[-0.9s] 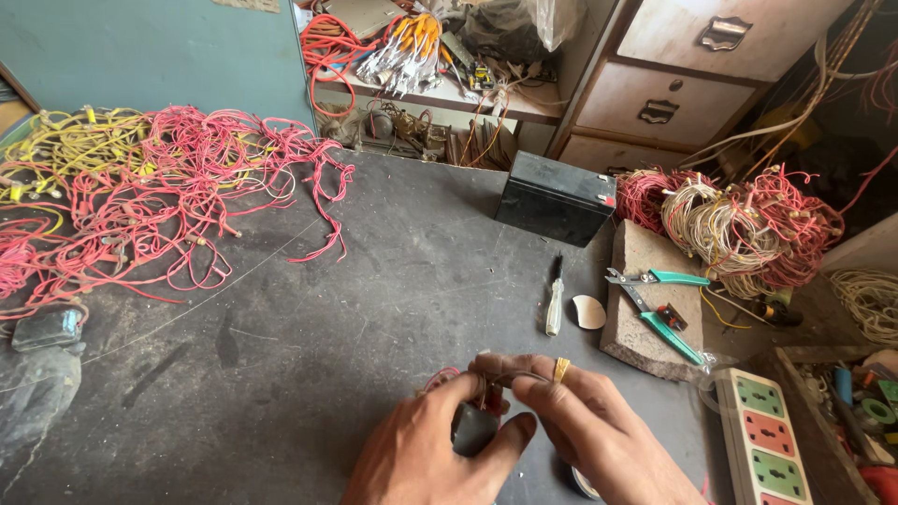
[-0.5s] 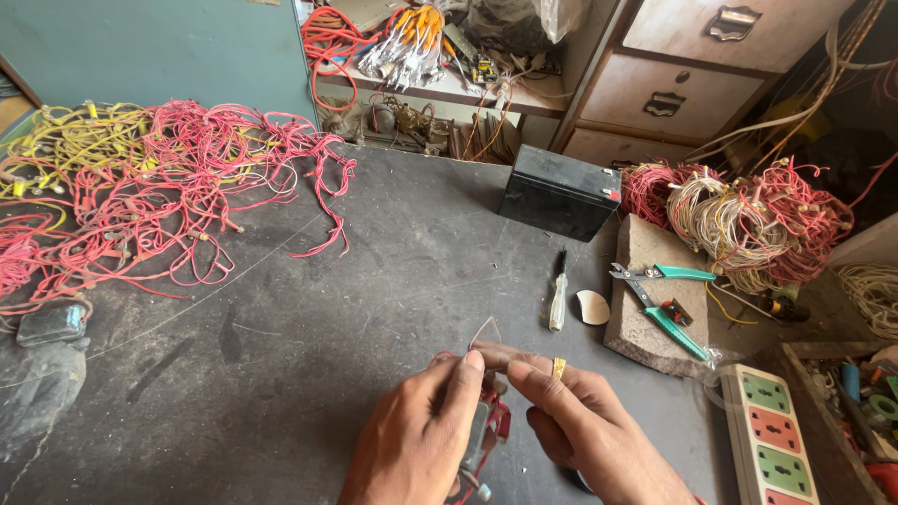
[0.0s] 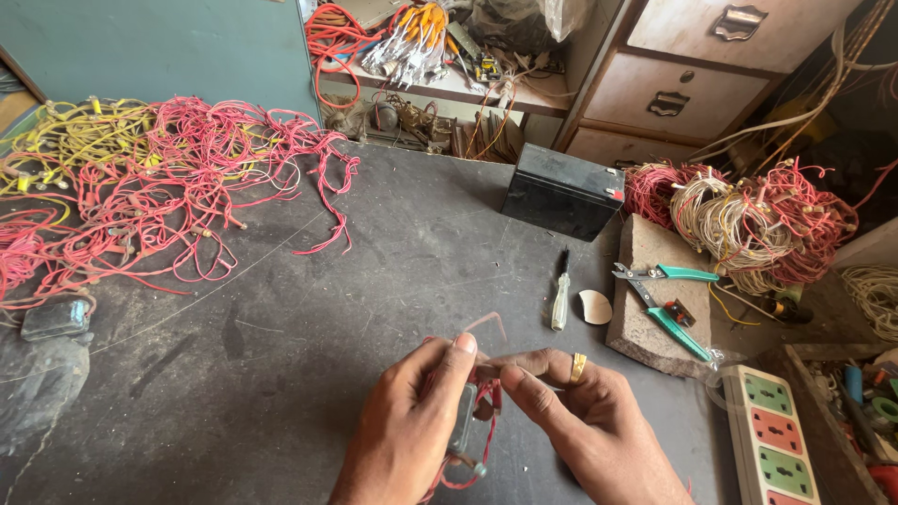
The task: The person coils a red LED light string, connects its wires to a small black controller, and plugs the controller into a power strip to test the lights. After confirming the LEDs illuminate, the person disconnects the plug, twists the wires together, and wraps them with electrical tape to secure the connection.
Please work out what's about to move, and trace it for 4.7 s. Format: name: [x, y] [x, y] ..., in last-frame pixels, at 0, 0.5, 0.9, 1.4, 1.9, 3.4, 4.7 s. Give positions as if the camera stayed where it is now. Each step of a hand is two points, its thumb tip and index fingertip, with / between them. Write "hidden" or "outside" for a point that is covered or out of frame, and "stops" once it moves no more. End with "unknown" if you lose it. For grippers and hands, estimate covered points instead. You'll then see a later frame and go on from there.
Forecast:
red LED string bundle with black controller: [476, 414] [467, 384] [445, 378] [455, 405] [466, 410] [482, 380] [464, 401]
left hand: [469, 338]/[473, 383] [456, 339]/[456, 339] [452, 354]/[449, 351] [472, 361]/[481, 375] [483, 353]/[496, 365] [452, 381]/[456, 366] [488, 402]/[434, 394]
right hand: [518, 389]/[496, 381] [489, 424]/[477, 409] [499, 377]/[464, 378] [445, 424]/[465, 389] [471, 407]/[475, 397] [553, 375]/[483, 360] [478, 455]/[461, 396]

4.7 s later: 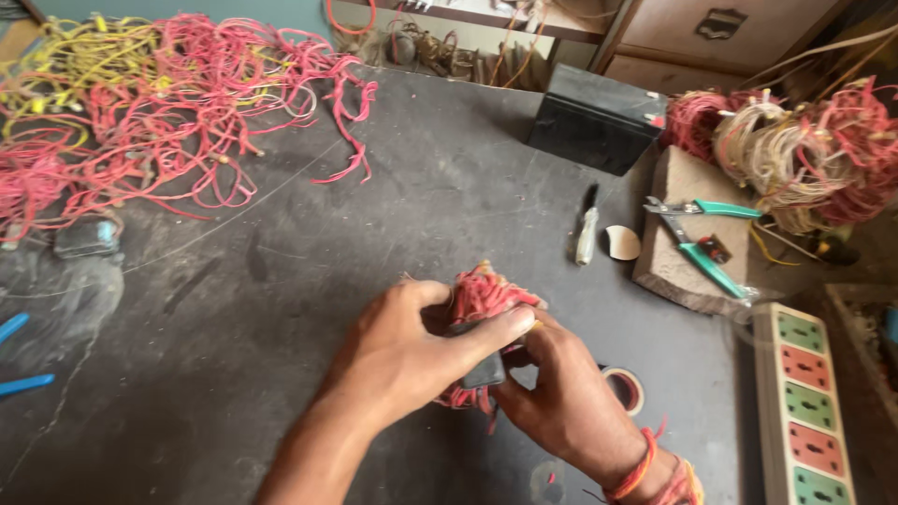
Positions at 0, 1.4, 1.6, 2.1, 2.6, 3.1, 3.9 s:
red LED string bundle with black controller: [484, 330] [483, 324] [488, 325] [506, 321] [482, 326] [487, 329] [497, 336]
left hand: [508, 328]/[453, 324] [457, 290]/[482, 285] [462, 292]/[480, 280] [494, 298]/[508, 279] [484, 298]/[493, 318] [483, 294]/[495, 318] [483, 328]/[480, 313]
right hand: [496, 380]/[481, 325] [502, 327]/[501, 330] [509, 325]/[503, 322] [544, 303]/[529, 322] [517, 331]/[500, 324] [507, 338]/[509, 330] [549, 328]/[563, 351]

